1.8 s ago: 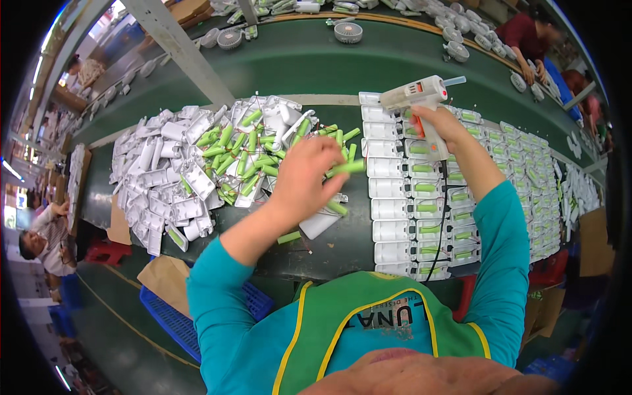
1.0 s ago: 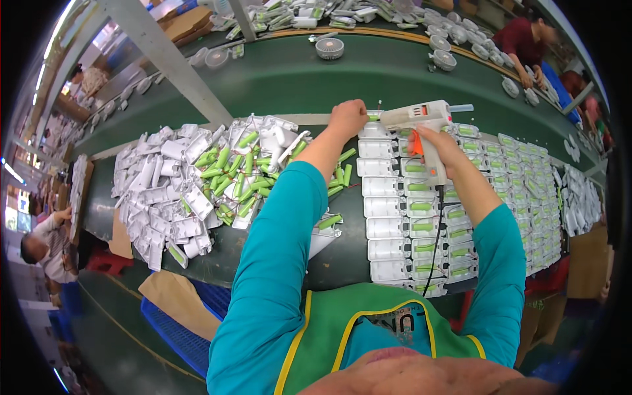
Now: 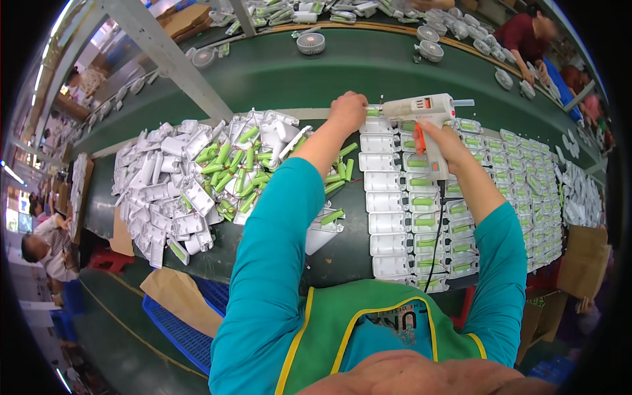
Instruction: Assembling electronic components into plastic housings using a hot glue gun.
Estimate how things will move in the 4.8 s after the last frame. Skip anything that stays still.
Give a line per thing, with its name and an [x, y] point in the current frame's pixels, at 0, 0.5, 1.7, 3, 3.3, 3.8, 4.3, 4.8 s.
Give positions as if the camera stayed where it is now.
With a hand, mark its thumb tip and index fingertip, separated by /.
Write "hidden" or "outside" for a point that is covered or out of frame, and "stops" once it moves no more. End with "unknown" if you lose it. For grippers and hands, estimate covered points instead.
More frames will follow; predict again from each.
white hot glue gun: [427, 118] [422, 126] [438, 127] [435, 132] [431, 143] [423, 151] [433, 151] [437, 153]
green battery with wires: hidden hidden hidden hidden hidden [351, 147] [380, 139] [381, 142]
left hand: [363, 108]/[361, 106] [348, 151]/[347, 142] [368, 125]/[369, 119] [362, 128]/[354, 126] [350, 173]/[342, 158] [348, 152]/[355, 138] [370, 138]/[368, 133] [371, 141]/[370, 138]
right hand: [421, 121]/[416, 132] [421, 137]/[407, 137] [435, 132]/[425, 139] [432, 139]/[424, 147] [431, 153]/[417, 155] [417, 163]/[411, 167] [428, 160]/[423, 169] [433, 161]/[425, 166]

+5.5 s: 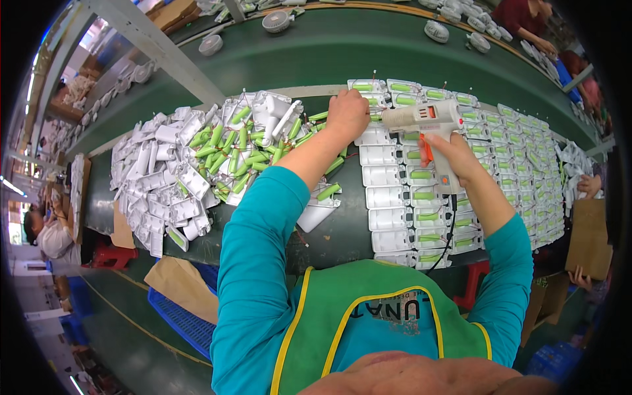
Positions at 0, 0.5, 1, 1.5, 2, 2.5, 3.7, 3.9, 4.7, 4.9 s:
white hot glue gun: [432, 126] [438, 124] [424, 139] [431, 142] [437, 140] [434, 137] [438, 155] [433, 162] [442, 166] [448, 169]
green battery with wires: hidden hidden [285, 91] [350, 116] [374, 137] stops
left hand: [364, 115]/[364, 113] [321, 111]/[327, 107] [296, 91]/[291, 84] [349, 116]/[349, 107] [368, 135]/[368, 129] [369, 134]/[368, 130] [341, 130]/[328, 120] [342, 130]/[333, 117] [370, 153]/[372, 147] [370, 155]/[370, 149]
right hand: [427, 135]/[422, 143] [439, 132]/[425, 138] [418, 149]/[413, 158] [426, 152]/[423, 162] [435, 147]/[424, 154] [431, 145]/[422, 153] [440, 165]/[426, 167] [431, 172]/[420, 175] [439, 178]/[430, 181] [446, 182]/[434, 180]

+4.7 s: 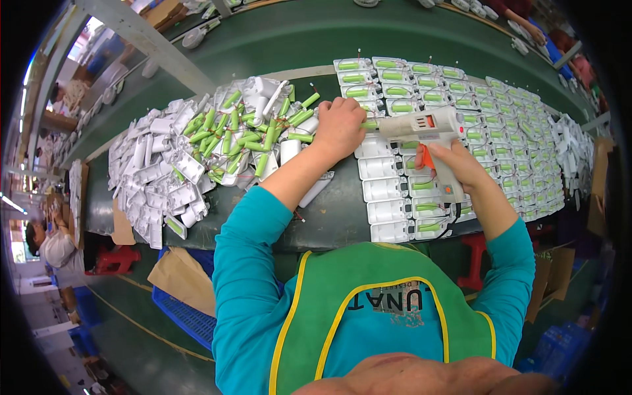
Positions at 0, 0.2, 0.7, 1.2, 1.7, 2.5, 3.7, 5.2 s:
white hot glue gun: [432, 133] [437, 135] [431, 131] [433, 138] [435, 130] [435, 129] [433, 155] [439, 161]
green battery with wires: hidden hidden hidden hidden hidden hidden [358, 129] [375, 144]
left hand: [360, 128]/[361, 122] [360, 130]/[359, 124] [362, 128]/[360, 124] [361, 131]/[360, 129] [360, 122]/[360, 121] [339, 116]/[325, 105] [359, 132]/[355, 120] [368, 141]/[364, 140]
right hand: [429, 144]/[421, 150] [437, 147]/[425, 148] [428, 141]/[419, 145] [430, 150]/[423, 157] [433, 137]/[422, 144] [435, 139]/[423, 142] [427, 171]/[423, 171] [436, 173]/[427, 175]

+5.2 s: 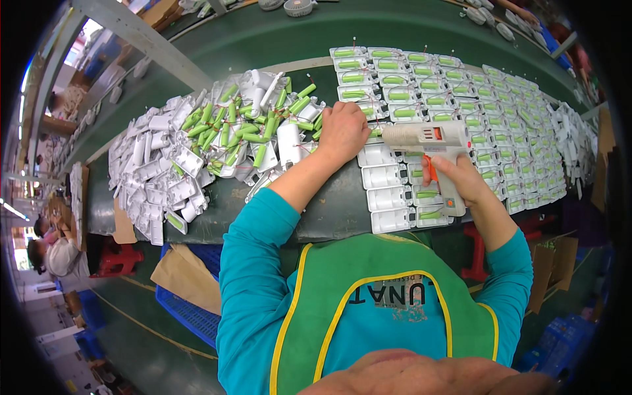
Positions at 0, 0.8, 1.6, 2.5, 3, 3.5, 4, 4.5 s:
white hot glue gun: [437, 146] [442, 138] [429, 153] [444, 158] [447, 158] [447, 161] [441, 161] [440, 160]
green battery with wires: hidden hidden hidden [334, 113] [380, 145] [375, 146] stops
left hand: [366, 129]/[361, 129] [380, 218]/[397, 203] [329, 134]/[324, 129] [336, 114]/[330, 107] [367, 150]/[374, 150] [366, 149]/[365, 144] unknown
right hand: [434, 158]/[426, 161] [443, 148]/[428, 149] [426, 171]/[419, 169] [445, 174]/[431, 167] [447, 172]/[434, 165] [445, 179]/[434, 170] [434, 177]/[427, 174] [437, 175]/[427, 173]

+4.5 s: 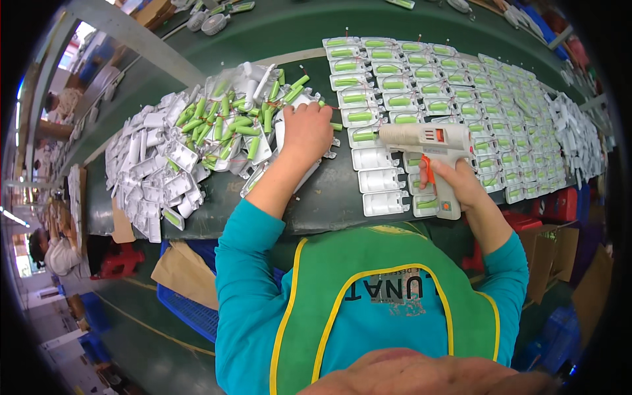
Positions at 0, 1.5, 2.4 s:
white hot glue gun: [436, 148] [439, 169] [441, 166]
green battery with wires: [335, 126] [356, 161] [376, 156]
left hand: [327, 126]/[327, 120] [360, 163]/[361, 157] [369, 162]/[367, 157]
right hand: [434, 163]/[423, 162] [437, 188]/[428, 181] [438, 184]/[428, 180]

